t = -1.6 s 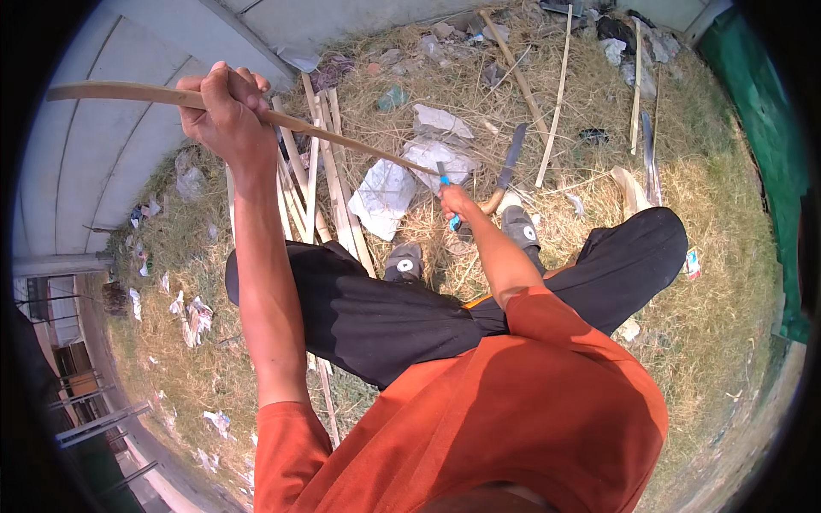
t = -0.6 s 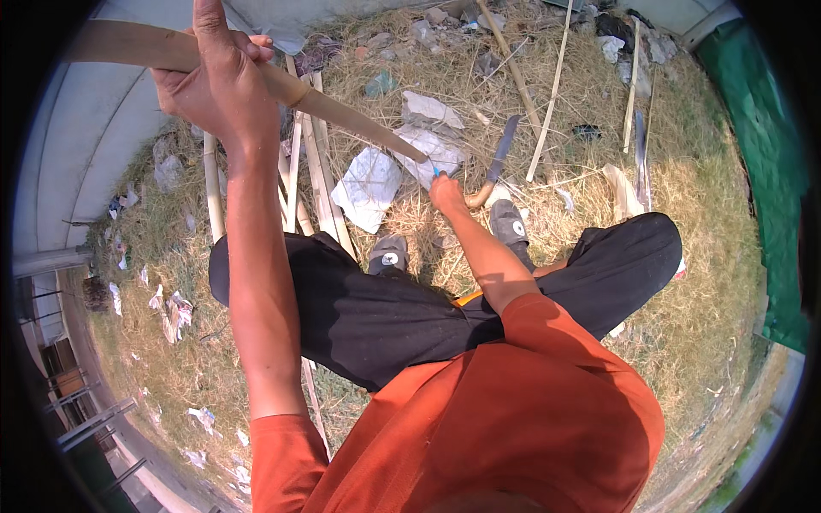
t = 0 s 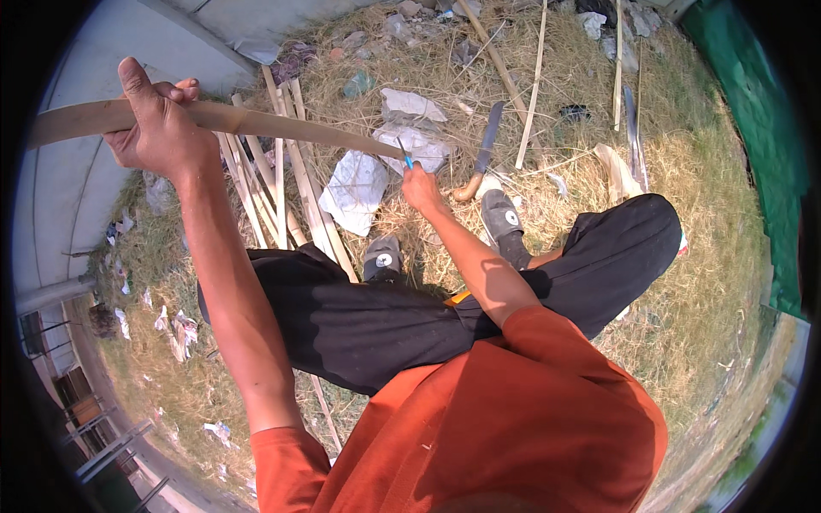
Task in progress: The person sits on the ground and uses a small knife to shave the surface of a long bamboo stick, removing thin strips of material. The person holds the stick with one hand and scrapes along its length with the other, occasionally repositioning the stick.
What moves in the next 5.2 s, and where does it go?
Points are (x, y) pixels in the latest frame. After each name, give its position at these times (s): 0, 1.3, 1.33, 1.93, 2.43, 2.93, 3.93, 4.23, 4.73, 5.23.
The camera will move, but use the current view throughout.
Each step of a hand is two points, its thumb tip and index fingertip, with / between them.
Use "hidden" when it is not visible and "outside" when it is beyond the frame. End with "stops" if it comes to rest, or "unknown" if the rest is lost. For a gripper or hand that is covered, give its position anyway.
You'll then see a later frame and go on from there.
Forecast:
long flat bamboo strip: (224, 118) (256, 87) (257, 85) (265, 88) (253, 99) (246, 102) (248, 101) (229, 111) (215, 133) (215, 132)
small blue-handled knife: (408, 160) (413, 154) (411, 156) (411, 161) (414, 165) (411, 168) (428, 169) (429, 166) (419, 159) (425, 164)
left hand: (136, 67)/(140, 93) (160, 27)/(183, 43) (163, 21)/(186, 39) (167, 25)/(195, 46) (151, 31)/(175, 69) (144, 43)/(170, 74) (145, 45)/(159, 60) (133, 68)/(151, 79) (123, 100)/(143, 106) (126, 100)/(142, 107)
right hand: (408, 169)/(414, 171) (414, 165)/(420, 165) (414, 168)/(419, 168) (416, 172)/(419, 171) (414, 173)/(418, 174) (412, 178)/(416, 178) (424, 175)/(429, 176) (429, 175)/(432, 174) (420, 169)/(423, 172) (423, 169)/(430, 171)

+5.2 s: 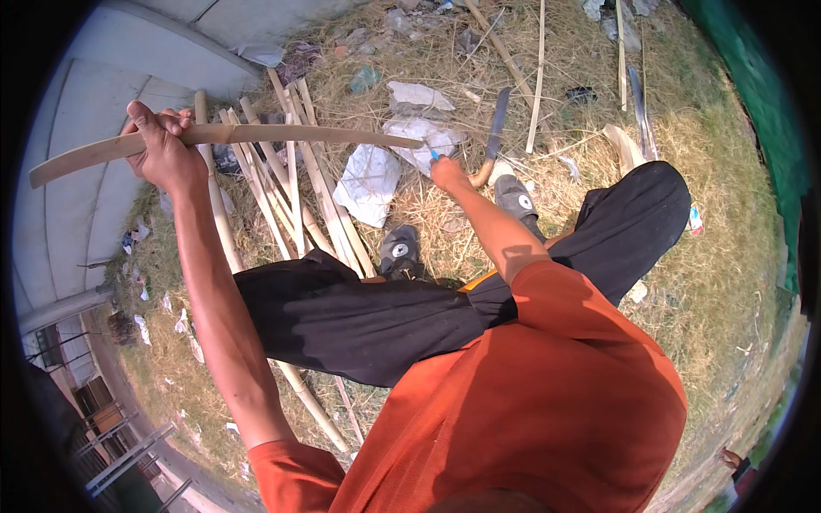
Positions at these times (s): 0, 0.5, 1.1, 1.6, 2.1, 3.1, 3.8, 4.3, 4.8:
long flat bamboo strip: (227, 133) (229, 146) (225, 168) (216, 170) (229, 187) (236, 117) (233, 124) (235, 118) (227, 109)
small blue-handled knife: (435, 155) (432, 159) (429, 160) (432, 157) (438, 159) (422, 161) (429, 166) (426, 161) (416, 131)
left hand: (137, 109)/(154, 115) (126, 131)/(150, 134) (126, 167)/(150, 167) (129, 163)/(154, 165) (118, 207)/(138, 206) (128, 91)/(153, 98) (124, 100)/(151, 103) (126, 97)/(154, 101) (112, 108)/(161, 76)
right hand: (434, 160)/(441, 161) (435, 163)/(438, 166) (431, 166)/(435, 167) (441, 166)/(442, 166) (442, 163)/(447, 169) (425, 172)/(432, 169) (430, 173)/(434, 173) (430, 172)/(434, 173) (410, 141)/(417, 141)

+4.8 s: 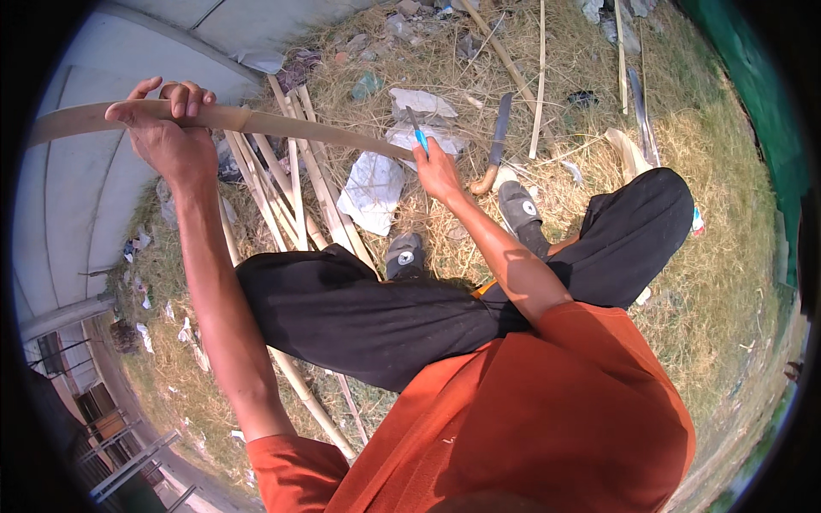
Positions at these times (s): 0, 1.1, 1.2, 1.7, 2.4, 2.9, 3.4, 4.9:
long flat bamboo strip: (231, 118) (252, 101) (266, 99) (269, 105) (268, 101) (287, 84) (245, 139) (255, 165)
small blue-handled knife: (421, 137) (415, 158) (376, 135) (356, 146) (368, 151) (366, 146) (399, 172) (365, 181)
left hand: (109, 118)/(160, 83) (115, 100)/(202, 57) (115, 93)/(210, 50) (110, 98)/(205, 57) (129, 70)/(205, 63) (200, 4)/(227, 55) (168, 56)/(196, 101) (179, 118)/(186, 164)
right hand: (416, 148)/(422, 147) (415, 177)/(421, 178) (384, 159)/(387, 157) (370, 167)/(377, 159) (373, 173)/(380, 167) (372, 171)/(380, 147) (416, 193)/(421, 181) (375, 199)/(385, 192)

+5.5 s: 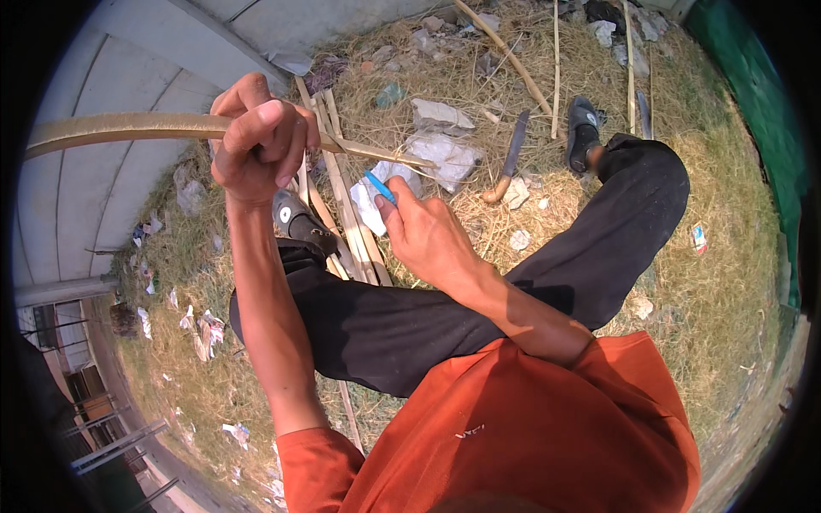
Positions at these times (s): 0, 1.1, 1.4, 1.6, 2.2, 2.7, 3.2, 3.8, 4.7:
long flat bamboo strip: (321, 141) (332, 127) (337, 121) (344, 113) (311, 111) (317, 107) (315, 100) (311, 108) (312, 100)
small blue-handled knife: (380, 187) (411, 189) (391, 173) (477, 220) (420, 173) (404, 163) (435, 170) (431, 171) (458, 192)
left hand: (264, 105)/(250, 138) (286, 72)/(270, 110) (286, 60)/(272, 100) (292, 42)/(276, 86) (243, 38)/(246, 76) (258, 34)/(257, 70) (251, 31)/(252, 70) (251, 37)/(252, 75) (243, 38)/(246, 72)
right hand: (389, 204)/(398, 197) (405, 207)/(417, 202) (404, 190)/(415, 185) (465, 213)/(474, 214) (416, 183)/(422, 185) (412, 177)/(418, 182) (434, 178)/(440, 180) (433, 179)/(438, 186) (457, 194)/(465, 200)

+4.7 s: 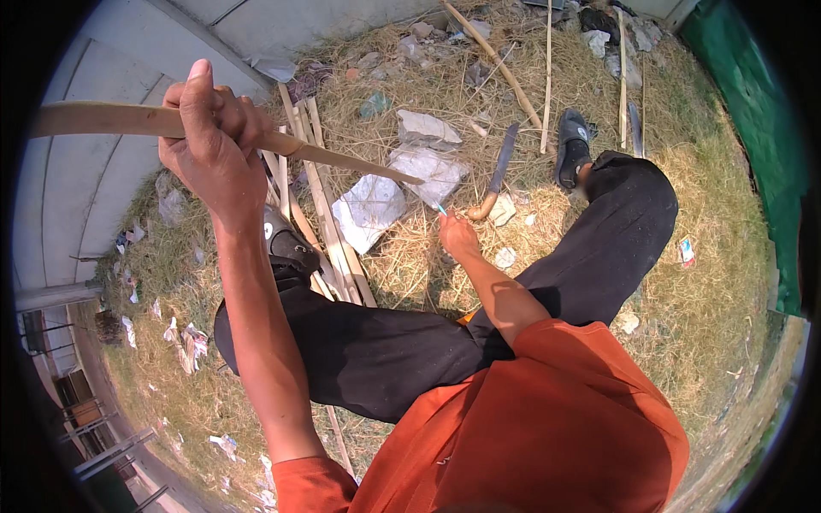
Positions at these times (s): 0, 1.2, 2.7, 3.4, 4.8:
long flat bamboo strip: (280, 142) (260, 132) (221, 121) (209, 113) (175, 91)
small blue-handled knife: (441, 210) (437, 188) (365, 172) (353, 143) (367, 201)
left hand: (199, 72)/(205, 112) (165, 67)/(188, 90) (107, 69)/(132, 50) unknown
right hand: (440, 213)/(448, 218) (432, 196)/(431, 208) (345, 202)/(359, 184) (344, 170)/(356, 156) (374, 260)/(372, 190)

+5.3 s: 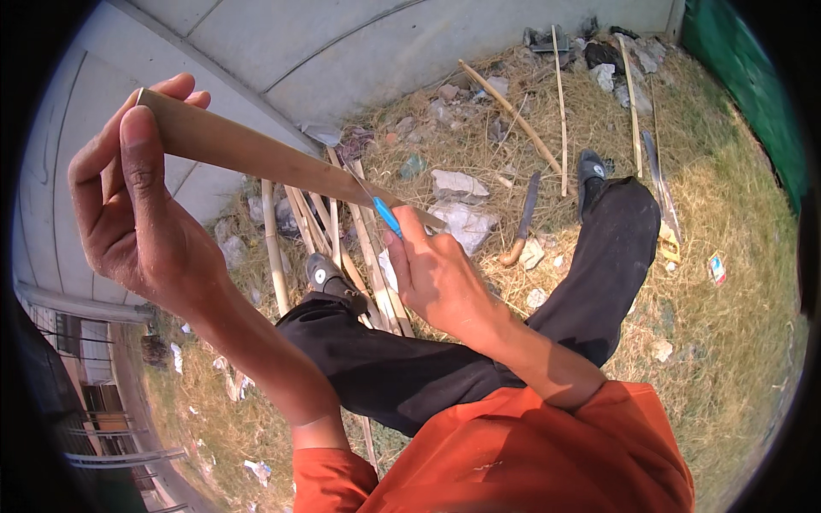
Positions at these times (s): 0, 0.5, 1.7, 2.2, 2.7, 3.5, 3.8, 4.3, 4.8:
long flat bamboo strip: (290, 165) (322, 177) hidden (322, 215) (320, 217) (323, 224) (320, 226) (316, 228) (309, 222)
small blue-handled knife: (386, 214) (422, 218) (449, 266) (384, 236) (386, 245) (421, 244) (414, 242) (417, 241) (475, 266)
left hand: (131, 132)/(140, 102) (170, 72)/(180, 53) unknown
right hand: (393, 243)/(395, 225) (428, 238)/(432, 231) (457, 273)/(464, 283) (388, 246)/(398, 253) (394, 258)/(405, 264) (429, 254)/(437, 260) (417, 253)/(426, 259) (424, 248)/(432, 253) (467, 264)/(473, 271)

